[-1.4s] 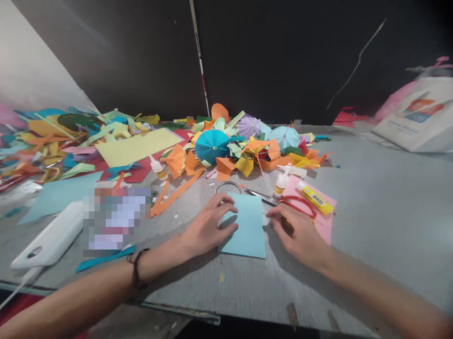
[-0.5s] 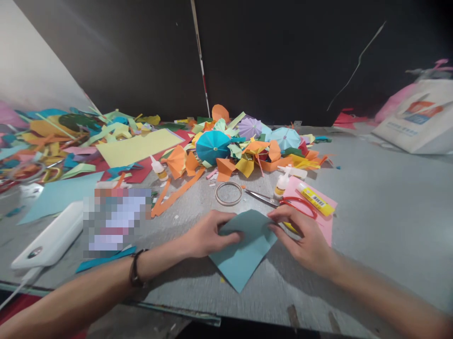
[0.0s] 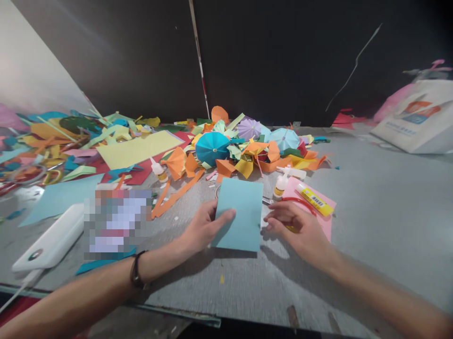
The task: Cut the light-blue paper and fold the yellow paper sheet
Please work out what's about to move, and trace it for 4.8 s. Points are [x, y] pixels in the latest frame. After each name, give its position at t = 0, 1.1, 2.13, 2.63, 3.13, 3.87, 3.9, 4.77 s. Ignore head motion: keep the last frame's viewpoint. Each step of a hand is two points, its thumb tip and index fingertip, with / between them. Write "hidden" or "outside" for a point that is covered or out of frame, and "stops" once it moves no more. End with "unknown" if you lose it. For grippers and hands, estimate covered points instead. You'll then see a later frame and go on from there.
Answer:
light-blue folded paper: [239, 216] [224, 199] [245, 235] [244, 240] [245, 250] [244, 259] [244, 258] [230, 206]
left hand: [236, 210]/[232, 216] [232, 201]/[229, 199] [244, 243]/[249, 239] [243, 248]/[247, 243] [248, 259]/[261, 240] [249, 265]/[260, 256] [249, 265]/[260, 257] [234, 206]/[229, 213]
right hand: [269, 218]/[268, 212] [284, 209]/[278, 205] [267, 241]/[269, 238] [267, 239]/[270, 236] [267, 245]/[271, 242] [271, 259]/[273, 259] [272, 259]/[273, 259] [284, 212]/[287, 206]

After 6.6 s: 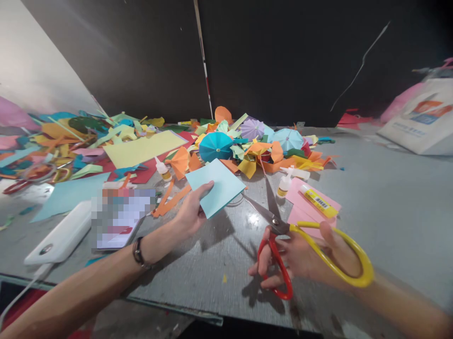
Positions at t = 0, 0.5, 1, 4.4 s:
light-blue folded paper: [216, 186] [216, 187] [215, 187] [231, 201]
left hand: [214, 183]/[212, 182] [216, 183]/[212, 182] [216, 183]/[211, 181] [233, 215]/[222, 220]

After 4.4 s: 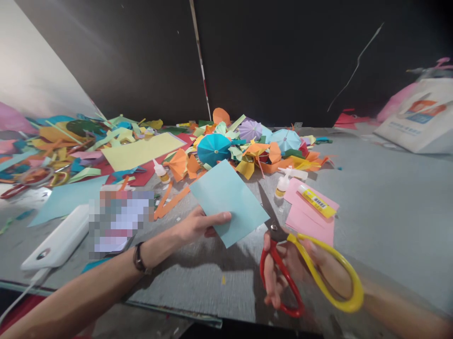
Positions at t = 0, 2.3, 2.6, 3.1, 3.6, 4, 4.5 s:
light-blue folded paper: [229, 202] [230, 210] [231, 211] [234, 209] [234, 209] [233, 213] [236, 215]
left hand: [232, 216]/[221, 221] [232, 219]/[231, 207] [228, 203]/[230, 199] [234, 211]/[236, 213] [239, 216]/[233, 225] [237, 214]/[238, 210] [236, 211]/[239, 210]

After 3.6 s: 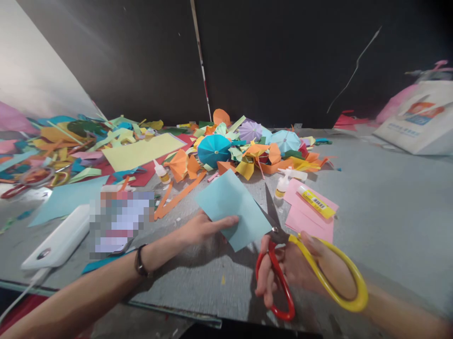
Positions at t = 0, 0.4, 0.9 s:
left hand: [238, 217]/[232, 226] [236, 215]/[237, 210] [236, 211]/[238, 210]

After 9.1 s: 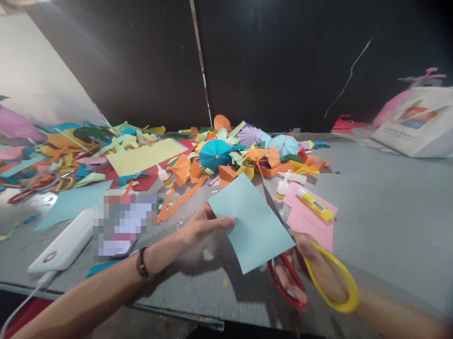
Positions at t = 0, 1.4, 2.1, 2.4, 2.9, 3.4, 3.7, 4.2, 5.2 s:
light-blue folded paper: [251, 223] [252, 232] [258, 241] [256, 238] [261, 251] [262, 250] [249, 227] [233, 228] [256, 223]
scissors with red and yellow handles: hidden [297, 250] [299, 254] [298, 252] [299, 258] [297, 253] [296, 226] [277, 223] [289, 245]
left hand: [235, 221]/[236, 213] [236, 232]/[239, 217] [239, 240]/[241, 232] [238, 238]/[240, 228] [241, 249]/[239, 245] [243, 250]/[243, 246] [236, 231]/[240, 213] [223, 221]/[228, 222] [238, 223]/[240, 203]

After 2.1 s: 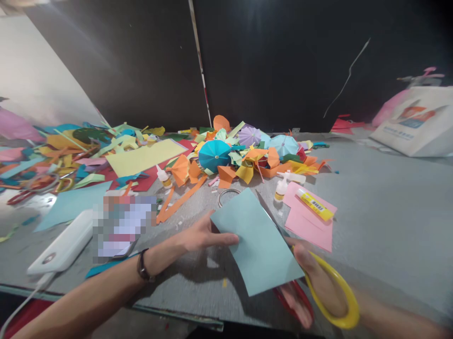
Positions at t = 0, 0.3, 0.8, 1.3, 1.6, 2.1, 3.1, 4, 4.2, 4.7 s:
light-blue folded paper: [257, 241] [256, 238] [260, 251] [261, 250] [248, 227] [233, 228] [255, 223] [264, 219] [260, 232] [264, 220]
scissors with red and yellow handles: [298, 254] [297, 251] [297, 258] [296, 253] [295, 226] [276, 223] [288, 245] stops
left hand: [239, 241]/[241, 232] [238, 238]/[239, 228] [240, 249]/[239, 245] [243, 250]/[242, 246] [235, 231]/[239, 214] [222, 221]/[228, 222] [237, 223]/[240, 203] [243, 222]/[237, 228] [234, 208]/[234, 197] [236, 214]/[233, 205]
right hand: [288, 244]/[282, 296] [288, 242]/[275, 279] [296, 241]/[260, 270] [286, 244]/[271, 273] [277, 221]/[278, 229] [278, 226]/[276, 219] [272, 222]/[271, 226] [274, 219]/[277, 222] [270, 227]/[270, 233] [282, 211]/[282, 214]

